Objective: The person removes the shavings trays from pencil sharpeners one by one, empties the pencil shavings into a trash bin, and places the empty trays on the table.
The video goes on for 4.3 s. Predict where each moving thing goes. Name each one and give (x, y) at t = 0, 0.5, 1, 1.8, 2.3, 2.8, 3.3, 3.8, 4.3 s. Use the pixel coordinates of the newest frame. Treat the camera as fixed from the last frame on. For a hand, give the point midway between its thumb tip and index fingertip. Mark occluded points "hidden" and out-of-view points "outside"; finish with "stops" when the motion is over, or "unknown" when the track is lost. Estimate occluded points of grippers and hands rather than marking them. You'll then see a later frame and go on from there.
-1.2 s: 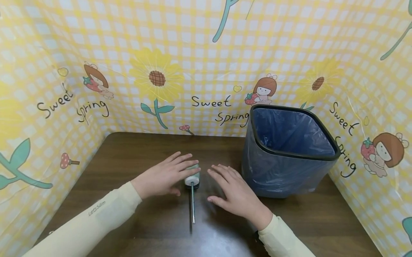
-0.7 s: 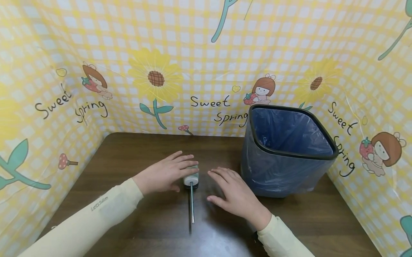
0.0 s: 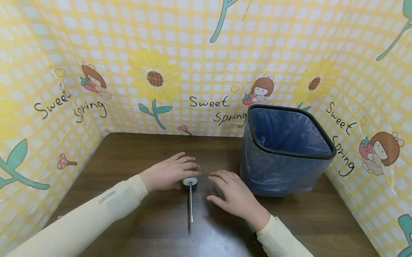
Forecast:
left hand: (183, 180) (184, 179) (185, 178) (187, 176) (188, 174) (187, 174) (187, 174) (186, 172) (184, 171)

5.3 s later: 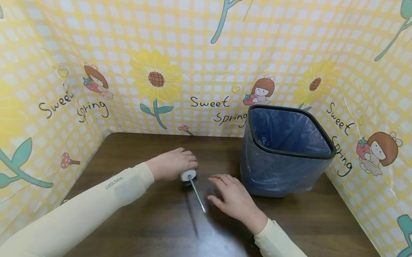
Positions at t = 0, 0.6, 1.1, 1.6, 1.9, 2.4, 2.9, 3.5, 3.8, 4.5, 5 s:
mint green pencil sharpener with pencil: (187, 174) (186, 175) (185, 176) (184, 176) (183, 176) (182, 178) (181, 181) stops
dark translucent shavings tray: (189, 183) (188, 184) (187, 185) (186, 186) (186, 186) (184, 189) (183, 192) (183, 192) (185, 194) stops
left hand: (183, 168) (181, 170) (180, 171) (179, 173) (178, 173) (176, 178) (175, 182) stops

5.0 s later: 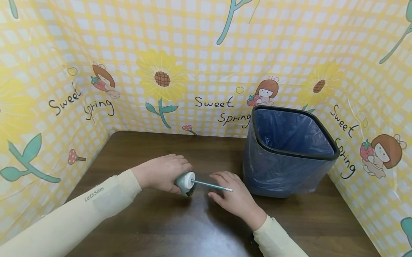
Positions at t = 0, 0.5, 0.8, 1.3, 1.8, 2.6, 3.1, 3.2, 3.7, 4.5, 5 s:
right hand: (203, 184) (201, 184) (201, 185) (199, 187) (196, 188) (198, 187) (195, 188) (194, 187) (191, 187) stops

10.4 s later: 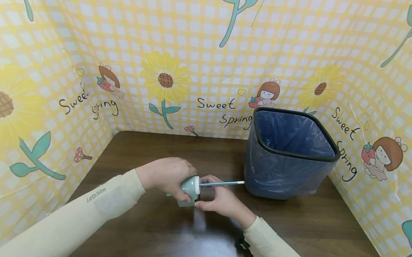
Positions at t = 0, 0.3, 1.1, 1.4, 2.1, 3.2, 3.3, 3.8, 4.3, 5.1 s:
right hand: (189, 192) (190, 193) (190, 192) (190, 192) (190, 193) (192, 190) (192, 191) (192, 189) (195, 188) (196, 187)

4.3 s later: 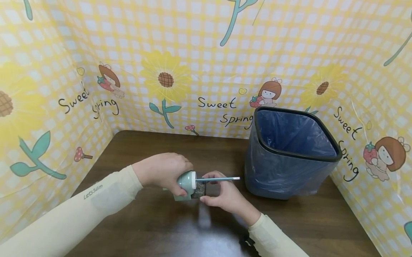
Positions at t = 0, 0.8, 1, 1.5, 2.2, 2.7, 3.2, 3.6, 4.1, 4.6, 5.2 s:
mint green pencil sharpener with pencil: (185, 183) (184, 182) (184, 182) (185, 179) (181, 176) (179, 174) (179, 173) (179, 173) (178, 174) (178, 175) (177, 177)
left hand: (180, 186) (179, 184) (178, 184) (179, 181) (177, 177) (175, 175) (176, 173) (175, 174) (175, 174) (174, 175) (173, 177)

